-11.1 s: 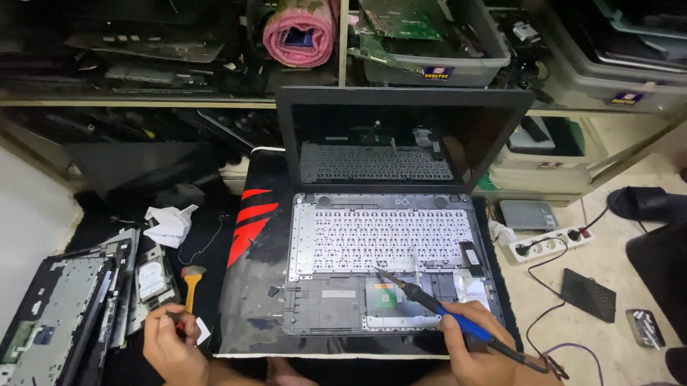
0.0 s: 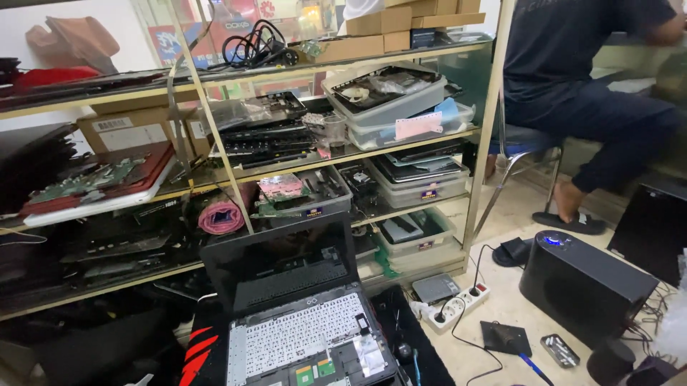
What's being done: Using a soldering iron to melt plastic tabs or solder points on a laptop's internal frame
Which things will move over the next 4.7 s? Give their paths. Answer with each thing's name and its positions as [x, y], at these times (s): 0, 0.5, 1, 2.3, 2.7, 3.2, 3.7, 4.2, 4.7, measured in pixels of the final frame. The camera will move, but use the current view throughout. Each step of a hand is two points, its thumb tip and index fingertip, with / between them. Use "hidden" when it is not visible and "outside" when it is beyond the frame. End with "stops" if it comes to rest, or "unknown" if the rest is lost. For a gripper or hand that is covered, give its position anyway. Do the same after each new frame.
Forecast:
red and black screwdriver: hidden hidden outside hidden [244, 344] [235, 368] [232, 366] [231, 362] [235, 359]

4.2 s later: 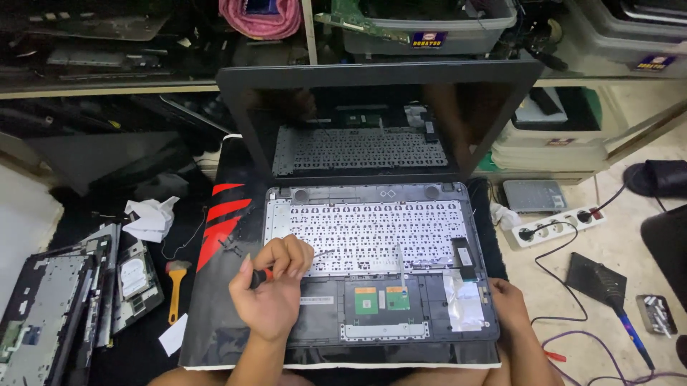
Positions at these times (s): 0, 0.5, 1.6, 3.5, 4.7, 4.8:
blue-handled soldering iron: [624, 317] [624, 317] [624, 317] [624, 317] [643, 309] [643, 310]
red and black screwdriver: [268, 273] [274, 271] [285, 275] hidden [292, 269] [290, 269]
left hand: [252, 261]/[274, 277] [260, 258]/[283, 274] [268, 259]/[295, 275] unknown
right hand: [485, 284]/[481, 288] [486, 284]/[481, 286] [542, 285]/[542, 275] outside [667, 315]/[651, 315] [669, 317]/[658, 324]

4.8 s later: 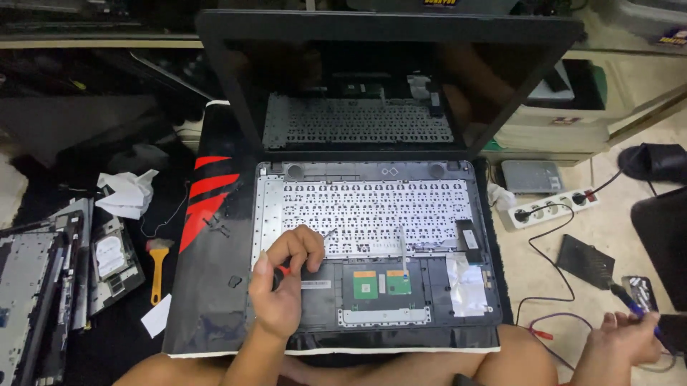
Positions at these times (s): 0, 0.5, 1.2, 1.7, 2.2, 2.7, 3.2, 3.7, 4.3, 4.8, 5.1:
blue-handled soldering iron: [632, 306] [682, 303] [453, 246] [443, 250] [435, 245] stops
red and black screwdriver: [283, 270] [266, 277] [258, 270] [269, 263] [271, 260] [275, 259] stops
left hand: [269, 257]/[292, 274] [244, 264]/[276, 279] [231, 261]/[269, 270] [241, 253]/[279, 263] [241, 254]/[281, 260] [244, 252]/[285, 260] [249, 249]/[286, 259] stops
right hand: [657, 314]/[646, 320] [681, 375]/outside [456, 252]/[464, 240] [454, 249]/[448, 243] [444, 244]/[439, 240] [445, 243]/[440, 239] [445, 245]/[440, 240] [441, 244]/[437, 240] [445, 243]/[439, 240] stops

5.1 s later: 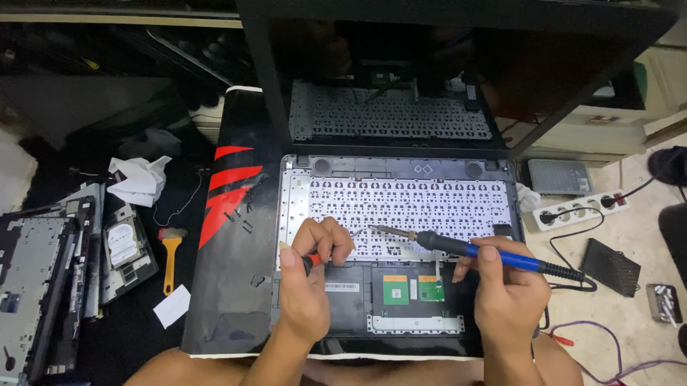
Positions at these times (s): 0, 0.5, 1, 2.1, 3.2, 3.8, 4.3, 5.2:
blue-handled soldering iron: [474, 250] [494, 241] [474, 262] [487, 261] [485, 290] [495, 292] stops
red and black screwdriver: [315, 259] [319, 265] [111, 300] [237, 270] [276, 282] [296, 272] stops
small black plastic piece: [258, 280] [258, 280] [258, 280] [259, 284] [331, 270] [351, 272] stops
left hand: [290, 248]/[324, 260] [289, 263]/[332, 263] [151, 288]/[157, 296] [257, 290]/[245, 283] [325, 278]/[329, 262] [340, 278]/[352, 264] stops
right hand: [485, 250]/[478, 245] [517, 243]/[504, 234] [490, 255]/[479, 253] [508, 257]/[497, 252] [499, 299]/[486, 279] [506, 300]/[495, 281] stops

